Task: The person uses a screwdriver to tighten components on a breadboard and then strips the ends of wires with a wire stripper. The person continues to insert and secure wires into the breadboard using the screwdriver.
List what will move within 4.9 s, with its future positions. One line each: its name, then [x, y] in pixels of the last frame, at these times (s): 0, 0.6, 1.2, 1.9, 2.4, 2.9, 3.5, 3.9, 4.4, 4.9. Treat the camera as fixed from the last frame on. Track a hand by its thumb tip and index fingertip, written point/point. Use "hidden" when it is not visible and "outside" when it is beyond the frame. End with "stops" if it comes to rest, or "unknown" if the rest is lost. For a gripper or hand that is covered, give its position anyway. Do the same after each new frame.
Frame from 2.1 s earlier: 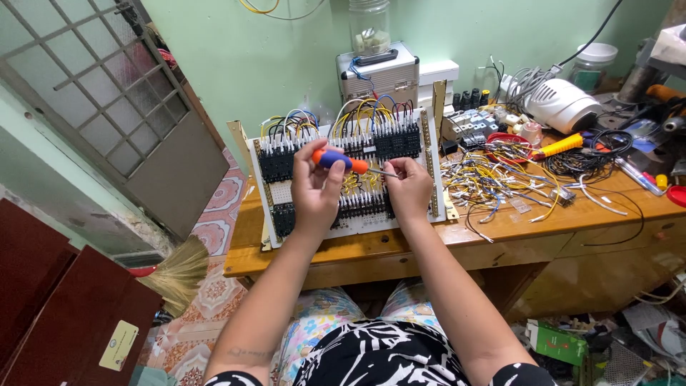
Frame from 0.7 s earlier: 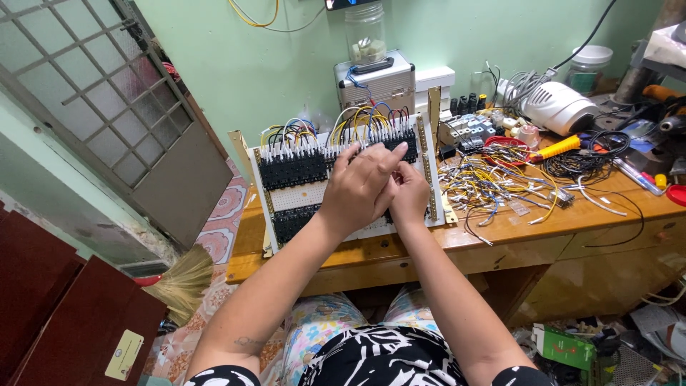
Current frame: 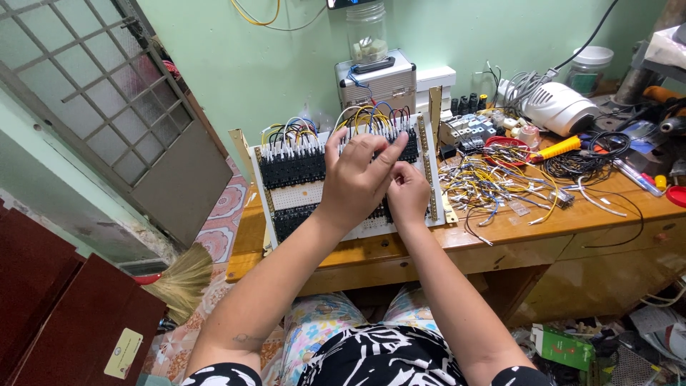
orange and blue screwdriver: hidden hidden [389, 146] [387, 159] [386, 168] [388, 158] [380, 146] hidden hidden hidden
left hand: [398, 163]/[403, 137] [389, 159]/[404, 133] [390, 155]/[401, 124] [392, 165]/[403, 133] [407, 175]/[404, 138] [397, 165]/[400, 143] [391, 158]/[399, 142] [400, 171]/[401, 146] [405, 176]/[410, 151] [392, 165]/[406, 137]

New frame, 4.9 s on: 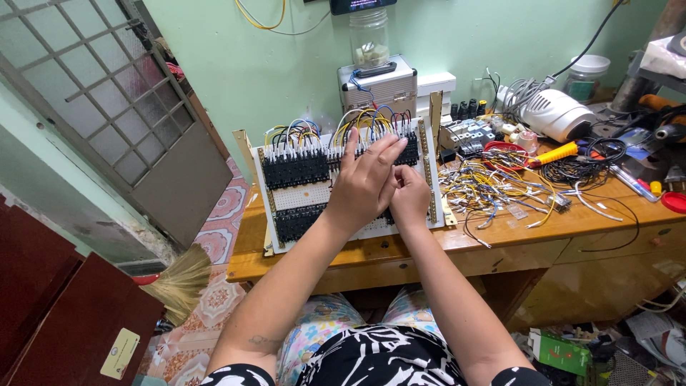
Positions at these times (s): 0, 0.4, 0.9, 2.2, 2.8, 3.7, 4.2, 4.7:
left hand: [394, 167]/[408, 140] [398, 171]/[405, 154] [405, 169]/[406, 141] [395, 173]/[392, 159] [393, 166]/[398, 146] [402, 161]/[405, 130] [400, 154]/[402, 129] [398, 176]/[404, 158]
right hand: [389, 170]/[388, 179] [388, 176]/[389, 183] [387, 175]/[386, 177] [391, 189]/[391, 186] [395, 188]/[389, 181] [394, 190]/[396, 194] [396, 189]/[392, 188] [397, 190]/[396, 195]

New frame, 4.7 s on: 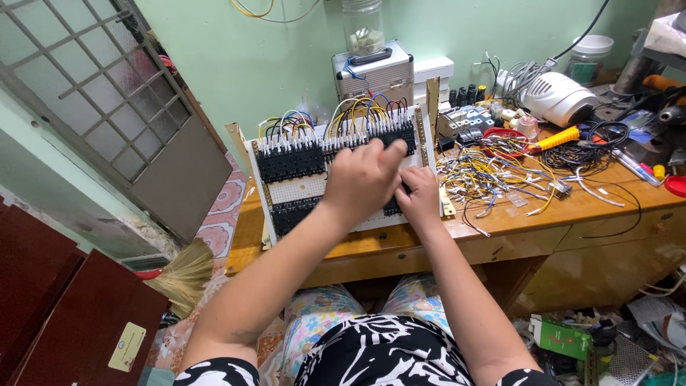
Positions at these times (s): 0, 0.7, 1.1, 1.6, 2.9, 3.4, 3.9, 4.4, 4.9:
orange and blue screwdriver: hidden hidden hidden hidden hidden [387, 164] [383, 199] hidden hidden
left hand: [394, 166]/[400, 147] [411, 155]/[393, 134] [412, 164]/[410, 110] [411, 154]/[399, 123] [419, 153]/[410, 142] [390, 171]/[390, 146] [382, 206]/[381, 195] [411, 216]/[414, 212] [413, 206]/[414, 184]
right hand: [394, 180]/[394, 185] [392, 182]/[397, 190] [396, 182]/[400, 187] [393, 184]/[397, 189] [397, 187]/[399, 191] [395, 191]/[394, 178] [395, 197]/[393, 184] [400, 196]/[394, 184] [404, 196]/[396, 182]

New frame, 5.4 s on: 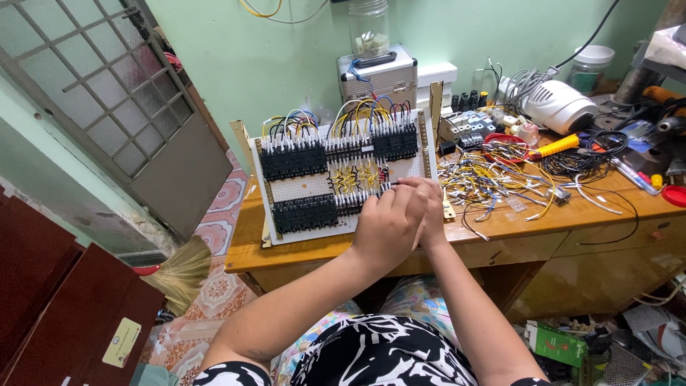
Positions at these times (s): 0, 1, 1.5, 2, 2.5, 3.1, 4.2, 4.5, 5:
orange and blue screwdriver: hidden [315, 213] [358, 274] [366, 287] [369, 288] [377, 256] [376, 303] [375, 305] [377, 309]
short black wire with white ends: hidden hidden hidden hidden [485, 112] [374, 259] [384, 278] [381, 278] [389, 285]
left hand: [422, 211]/[423, 184] [331, 226]/[314, 221] [359, 265]/[369, 259] [367, 275]/[378, 264] [370, 270]/[385, 265] [369, 258]/[384, 274] [382, 273]/[391, 296] [384, 274]/[395, 285] [388, 281]/[389, 296]
right hand: [403, 195]/[398, 185] [393, 197]/[394, 186] [483, 150]/[483, 140] [471, 171]/[477, 175] [491, 114]/[494, 116] [401, 264]/[399, 260] [398, 285]/[398, 285] [398, 295]/[395, 293] [400, 297]/[399, 294]

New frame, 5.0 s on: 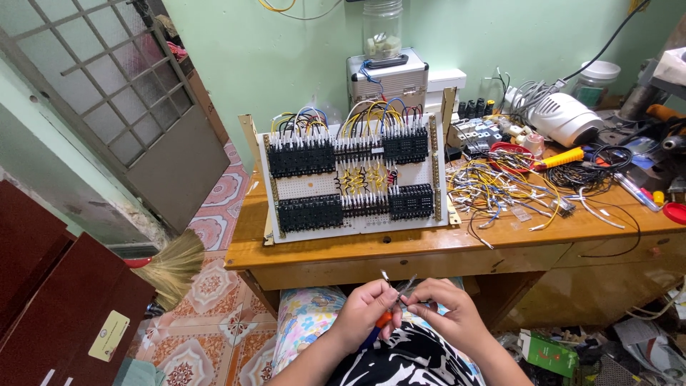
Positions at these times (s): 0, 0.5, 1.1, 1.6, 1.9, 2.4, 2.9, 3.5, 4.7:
orange and blue screwdriver: [384, 318] [401, 310] [420, 333] [404, 308] [385, 328] hidden hidden [384, 323] hidden
short black wire with white ends: [397, 295] [396, 296] [415, 324] [396, 299] [401, 303] [403, 307] [418, 312] [399, 302] [411, 324]
left hand: [396, 291]/[396, 306] [402, 301]/[399, 316] [412, 335]/[400, 336] [402, 303]/[398, 316] [406, 301]/[398, 317] [406, 307]/[396, 324] [416, 332]/[402, 333] [397, 294]/[394, 310] [414, 334]/[402, 323]
right hand: [408, 308]/[406, 305] [411, 307]/[408, 307] [417, 314]/[417, 316] [411, 311]/[413, 313] [413, 318]/[412, 314] [412, 326]/[409, 321] [418, 307]/[420, 308] [411, 312]/[411, 310] [412, 320]/[421, 325]

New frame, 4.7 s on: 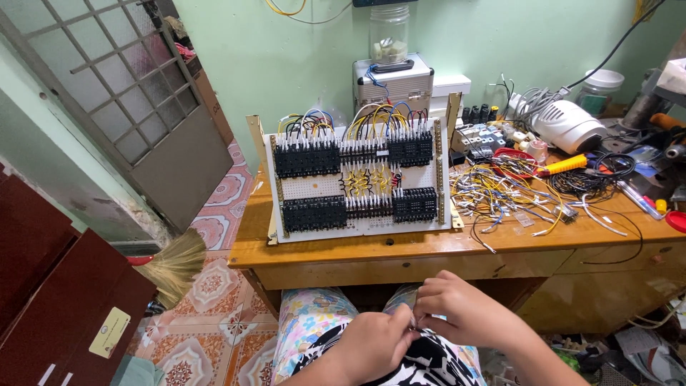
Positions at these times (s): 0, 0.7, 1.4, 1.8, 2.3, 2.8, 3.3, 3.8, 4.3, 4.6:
orange and blue screwdriver: hidden [398, 318] [406, 318] [393, 339] [382, 324] [387, 320] [383, 317] [403, 316] [398, 316] [389, 319]
short black wire with white ends: [414, 325] [403, 313] [404, 316] [416, 333] [406, 319] [407, 311] stops
left hand: [416, 335]/[404, 324] [395, 310]/[396, 308] [399, 314]/[401, 314] [418, 342]/[413, 344] [402, 321]/[395, 321] [411, 316]/[409, 319] [405, 311]/[398, 317] [403, 313]/[395, 311] [402, 308]/[395, 315] [393, 326]/[400, 312]
right hand: [414, 321]/[423, 327] [407, 321]/[410, 323] [410, 326]/[409, 310] [418, 332]/[411, 318] [417, 334]/[405, 323] [421, 344]/[421, 335] [414, 321]/[426, 306] [410, 324]/[412, 310] stops

